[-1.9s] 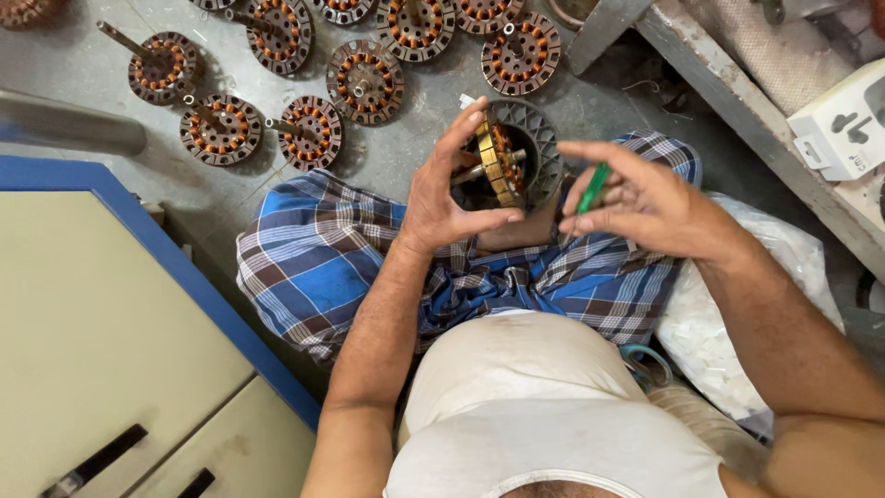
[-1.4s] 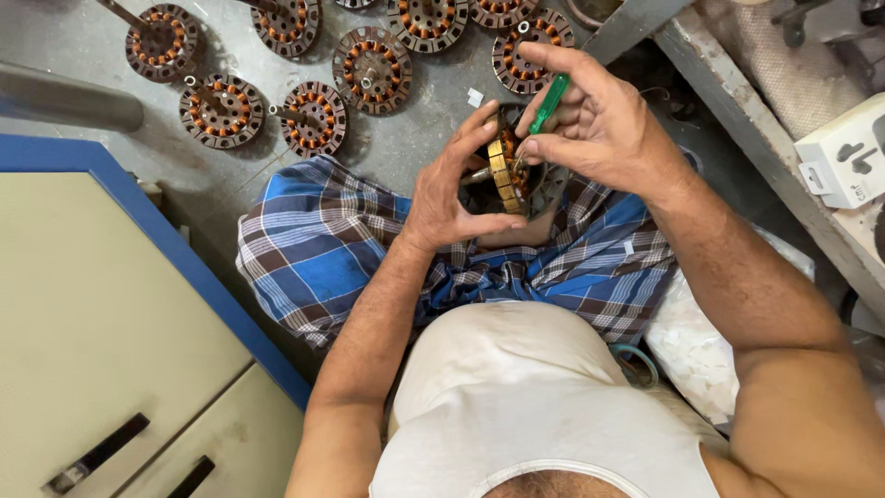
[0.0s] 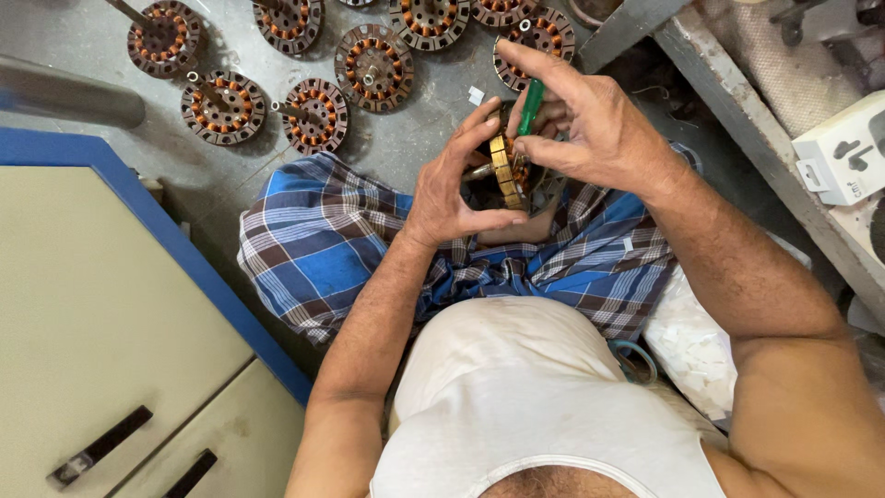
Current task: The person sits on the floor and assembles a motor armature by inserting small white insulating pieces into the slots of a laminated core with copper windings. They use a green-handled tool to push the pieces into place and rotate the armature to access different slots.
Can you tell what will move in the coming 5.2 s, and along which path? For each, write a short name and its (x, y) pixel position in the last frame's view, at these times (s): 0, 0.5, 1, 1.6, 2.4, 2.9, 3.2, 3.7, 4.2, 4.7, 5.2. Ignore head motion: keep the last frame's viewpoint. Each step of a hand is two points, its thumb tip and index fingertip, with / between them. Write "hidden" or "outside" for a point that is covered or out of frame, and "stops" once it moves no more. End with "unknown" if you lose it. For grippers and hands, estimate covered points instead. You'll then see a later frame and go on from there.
copper-wound armature with yellow rim: (507, 166) (508, 166) (514, 159) (520, 153) (518, 159) (518, 159) (519, 162) (522, 163) (519, 162) (521, 165) (515, 157)
green-handled screwdriver: (527, 119) (552, 119) (630, 212) (638, 204) hidden hidden hidden (641, 228) stops
small white insulating piece: (628, 243) (628, 243) (628, 243) (641, 239) (569, 255) (555, 253) (552, 189) (548, 173) (544, 176) (540, 175) (536, 174)
left hand: (527, 224)/(494, 121) (526, 223)/(496, 123) (531, 218)/(500, 113) (545, 213)/(514, 110) (556, 261)/(552, 246) (548, 258)/(538, 246) (507, 177)/(501, 137) (517, 187)/(511, 113) (517, 174)/(513, 118) (517, 177)/(513, 120) (513, 188)/(501, 162)
right hand: (523, 142)/(506, 45) (554, 145)/(533, 41) (640, 232)/(601, 187) (639, 248)/(637, 231) (568, 257)/(566, 241) (563, 250)/(563, 232) (558, 194)/(560, 179) (550, 181)/(551, 170) (542, 183)/(549, 176) (545, 180)/(543, 169) (540, 176)/(538, 163)

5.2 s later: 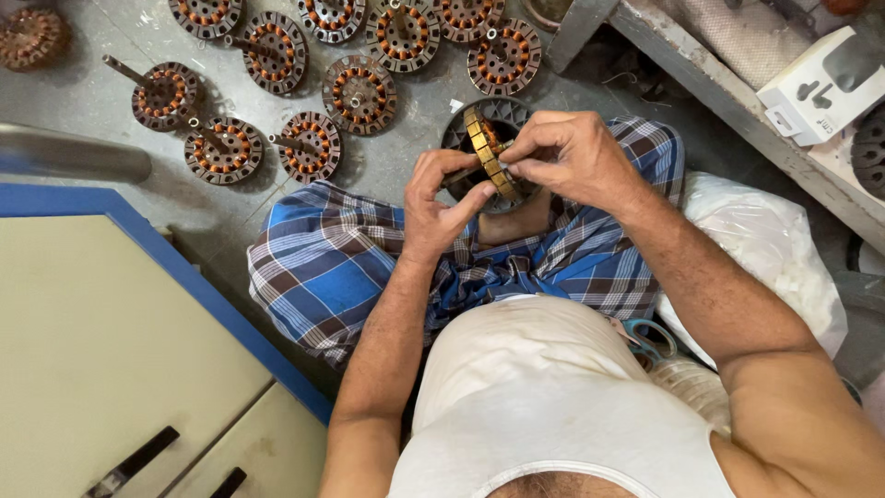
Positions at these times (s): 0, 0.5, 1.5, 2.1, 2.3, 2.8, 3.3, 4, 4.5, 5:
copper-wound armature with yellow rim: (488, 155) (492, 155) (496, 152) (501, 146) (506, 147) (513, 161) (608, 206) (548, 184) (681, 196) (668, 182)
left hand: (489, 183)/(473, 160) (490, 182)/(478, 167) (495, 179)/(485, 161) (495, 173)/(489, 159) (489, 168)/(488, 155) (484, 176)/(472, 124) (608, 249)/(582, 140) (531, 219)/(519, 147) (653, 227)/(648, 117) (638, 218)/(636, 119)
right hand: (513, 168)/(508, 156) (519, 163)/(510, 150) (519, 160)/(510, 154) (520, 157)/(518, 146) (526, 156)/(528, 131) (599, 244)/(596, 215) (877, 445)/(870, 411) (841, 454)/(832, 439) (738, 367)/(733, 355) (741, 388)/(739, 379)

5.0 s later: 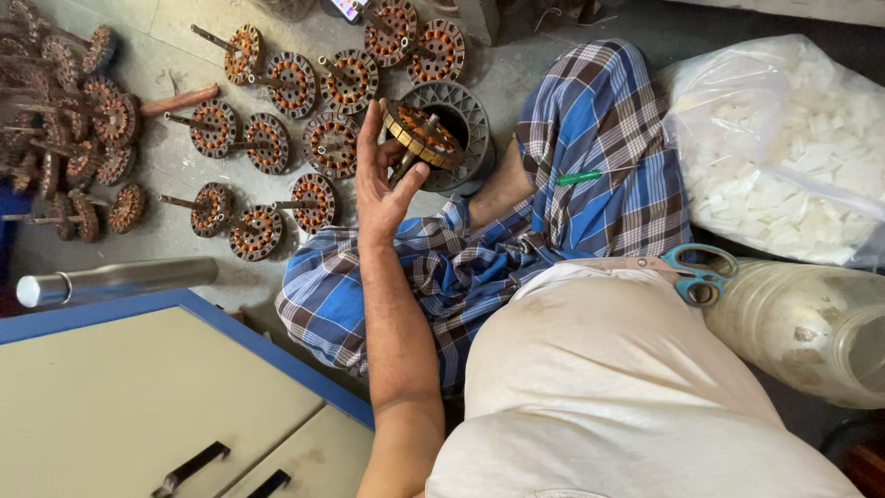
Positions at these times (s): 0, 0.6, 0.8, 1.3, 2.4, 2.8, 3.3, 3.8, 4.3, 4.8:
copper-wound armature with yellow rim: (422, 134) (371, 151) (357, 148) (416, 131) (440, 138) (424, 137) (434, 133) (434, 133) (434, 133) (449, 143)
bunch of white insulating pieces: hidden hidden hidden outside (621, 137) stops
small white insulating piece: hidden hidden hidden hidden (613, 117) (605, 97) (566, 162) (557, 168) (452, 174) (409, 125)
left hand: (427, 171)/(374, 103) (404, 182)/(351, 129) (396, 178)/(334, 127) (426, 160)/(376, 107) (390, 151)/(359, 116) (406, 156)/(401, 147) (552, 173)/(564, 170) (551, 179)/(543, 171) (448, 180)/(440, 171) (392, 154)/(366, 109)
right hand: (751, 288)/(753, 278) (884, 391)/outside outside outside (622, 118)/(613, 103) (615, 90)/(606, 89) (588, 150)/(572, 143) (572, 168)/(563, 154) (466, 163)/(451, 157) (415, 124)/(404, 118)

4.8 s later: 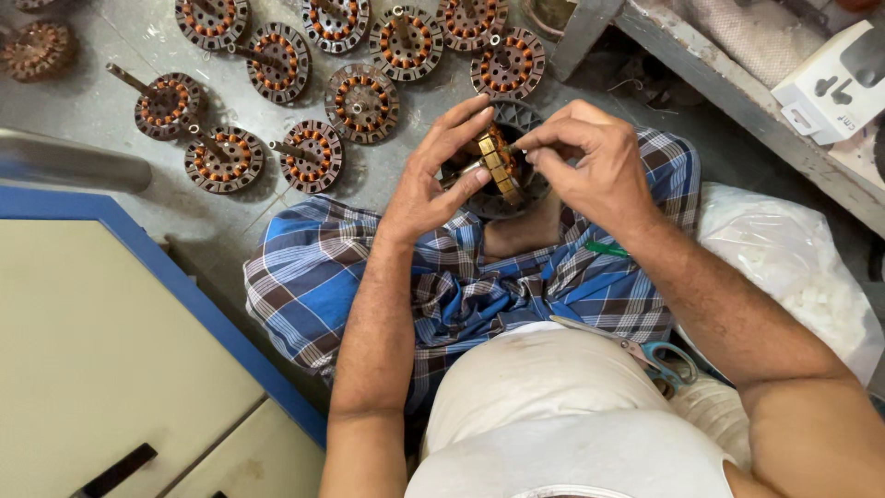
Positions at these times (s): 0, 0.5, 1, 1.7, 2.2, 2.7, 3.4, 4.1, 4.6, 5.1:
copper-wound armature with yellow rim: (498, 158) (502, 155) (498, 154) (496, 152) (496, 153) (499, 153) (496, 148) (504, 140) (517, 137) (531, 129)
left hand: (491, 175)/(489, 115) (491, 171)/(485, 113) (498, 183)/(487, 107) (506, 179)/(492, 108) (508, 177)/(493, 108) (499, 171)/(489, 109) (494, 164)/(476, 109) (497, 174)/(485, 155) stops
right hand: (532, 156)/(522, 143) (511, 150)/(513, 142) (534, 164)/(529, 145) (528, 165)/(530, 155) (525, 163)/(527, 156) (526, 170)/(521, 157) (524, 162)/(516, 150) (530, 152)/(521, 144) stops

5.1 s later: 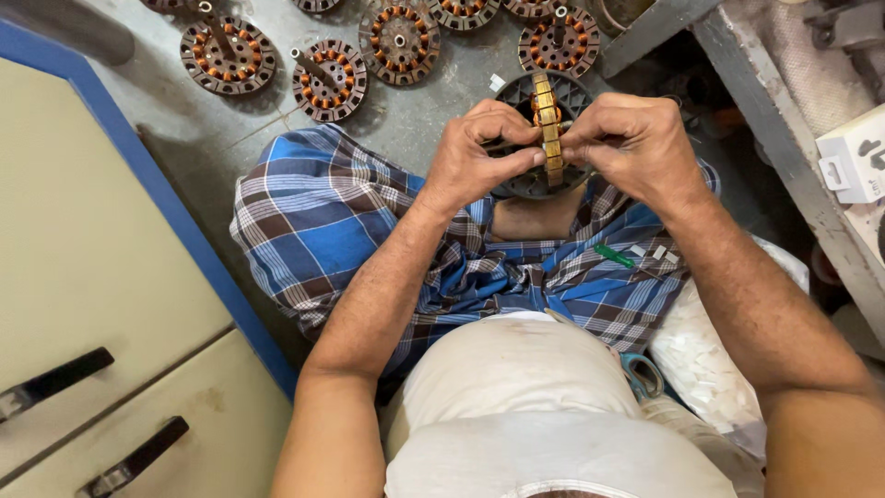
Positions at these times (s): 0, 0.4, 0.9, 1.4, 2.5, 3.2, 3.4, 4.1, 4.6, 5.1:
left hand: (539, 158)/(534, 140) (540, 173)/(529, 138) (541, 166)/(534, 138) (539, 164)/(534, 137) (524, 150)/(533, 93) (513, 148)/(536, 84) (526, 158)/(532, 64) (552, 196)/(553, 72) (533, 169)/(546, 79) (530, 157)/(545, 82)
right hand: (571, 148)/(567, 140) (575, 144)/(568, 136) (574, 140)/(575, 132) (570, 140)/(576, 129) (654, 233)/(654, 218) (647, 256)/(649, 239) (652, 261)/(654, 245) (640, 268)/(642, 251) (580, 190)/(582, 176) (551, 148)/(550, 142)

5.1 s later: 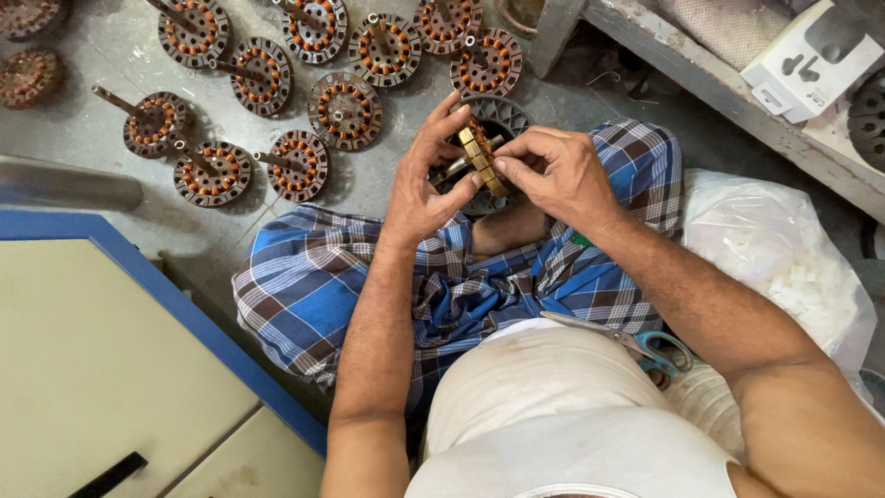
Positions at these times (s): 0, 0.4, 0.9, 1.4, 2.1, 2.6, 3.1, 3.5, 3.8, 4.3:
left hand: (481, 178)/(466, 110) (474, 175)/(465, 110) (471, 168)/(462, 114) (473, 169)/(465, 114) (469, 165)/(463, 110) (485, 181)/(467, 107) (480, 180)/(467, 110) (478, 178)/(465, 111) (478, 178)/(465, 115) (453, 168)/(431, 124)
right hand: (500, 162)/(500, 157) (488, 140)/(494, 144) (491, 145)/(491, 145) (491, 151)/(491, 142) (497, 148)/(491, 140) (595, 208)/(589, 191) (502, 160)/(501, 157) (502, 163)/(503, 160) (615, 191)/(611, 177) (659, 240)/(664, 227)

